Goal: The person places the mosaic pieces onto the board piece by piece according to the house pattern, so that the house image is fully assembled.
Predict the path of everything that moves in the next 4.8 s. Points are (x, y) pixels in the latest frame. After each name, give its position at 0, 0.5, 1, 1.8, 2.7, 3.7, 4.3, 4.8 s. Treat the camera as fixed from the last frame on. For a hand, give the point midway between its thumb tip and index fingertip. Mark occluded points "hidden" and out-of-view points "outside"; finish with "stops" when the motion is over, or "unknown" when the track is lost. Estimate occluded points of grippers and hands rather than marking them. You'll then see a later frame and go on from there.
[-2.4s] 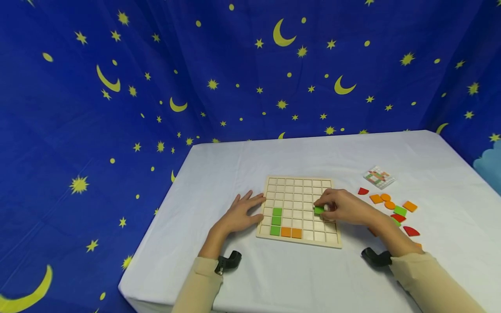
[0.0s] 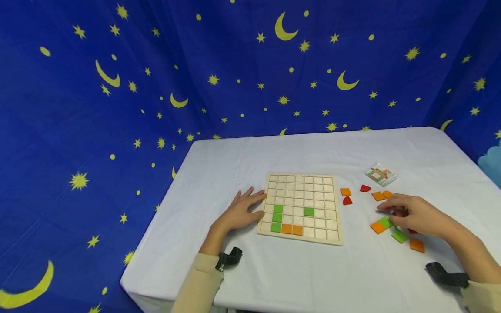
green square tile: hidden (398, 222) (384, 215) (344, 211) (318, 218) (310, 221) stops
right hand: (381, 216) (392, 223) (379, 218) (342, 214) (313, 220) (309, 222) (342, 218) (365, 220)

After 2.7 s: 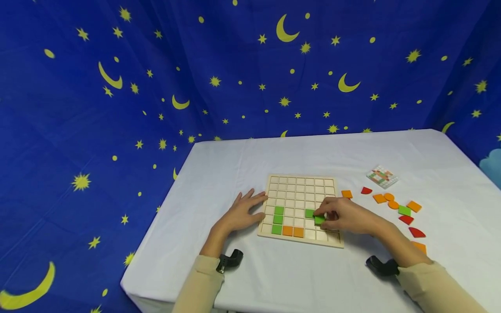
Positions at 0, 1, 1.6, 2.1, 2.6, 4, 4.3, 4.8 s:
green square tile: hidden hidden hidden hidden (383, 226) (331, 222) (320, 226) (309, 232)
right hand: (314, 222) (310, 224) (343, 220) (366, 222) (377, 226) (328, 224) (316, 229) (306, 234)

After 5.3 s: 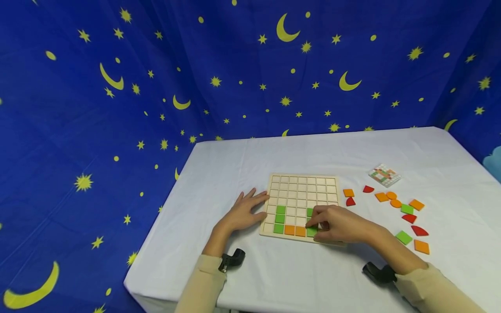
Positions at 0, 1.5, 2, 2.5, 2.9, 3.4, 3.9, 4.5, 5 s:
orange square tile: (348, 192) (348, 193) (349, 192) (340, 193) (326, 196) (314, 200) (311, 203) stops
right hand: (308, 236) (345, 193) (346, 193) (337, 193) (323, 196) (310, 201) (308, 204) (323, 194) (349, 192)

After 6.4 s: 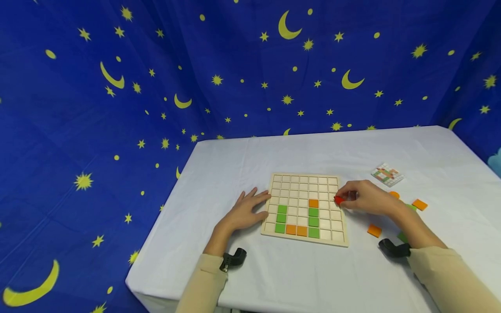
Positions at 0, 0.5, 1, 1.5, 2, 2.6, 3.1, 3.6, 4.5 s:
red quarter-circle tile: (339, 200) (326, 202) stops
orange square tile: (384, 196) (384, 196) (384, 196) hidden hidden (385, 197) (363, 193) (338, 197) (309, 203)
right hand: (337, 203) (324, 204) (321, 207) (345, 194) (368, 195) (381, 199) (362, 194) (336, 198) (305, 204)

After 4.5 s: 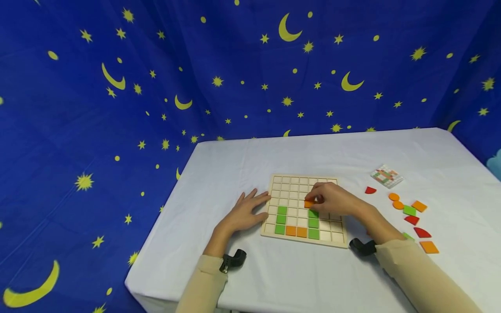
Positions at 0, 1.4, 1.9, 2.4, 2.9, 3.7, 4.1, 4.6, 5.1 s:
orange square tile: (374, 232) (374, 232) (374, 232) (374, 232) (372, 229) (351, 215) (335, 207) (318, 202) (304, 198)
right hand: (305, 205) (313, 201) (342, 208) (360, 223) (371, 231) (351, 218) (335, 209) (316, 203) (302, 201)

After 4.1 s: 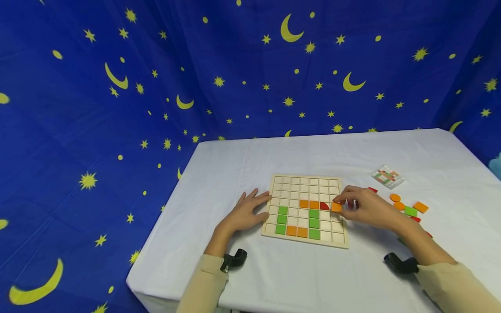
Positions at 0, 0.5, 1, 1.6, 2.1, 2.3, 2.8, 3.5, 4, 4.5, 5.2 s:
orange square tile: (336, 207) (319, 202) (305, 198) (295, 201) stops
right hand: (336, 209) (317, 203) (303, 201) (292, 203) (292, 205) (295, 203) (320, 197) (368, 200) (395, 205) (405, 211) (411, 208)

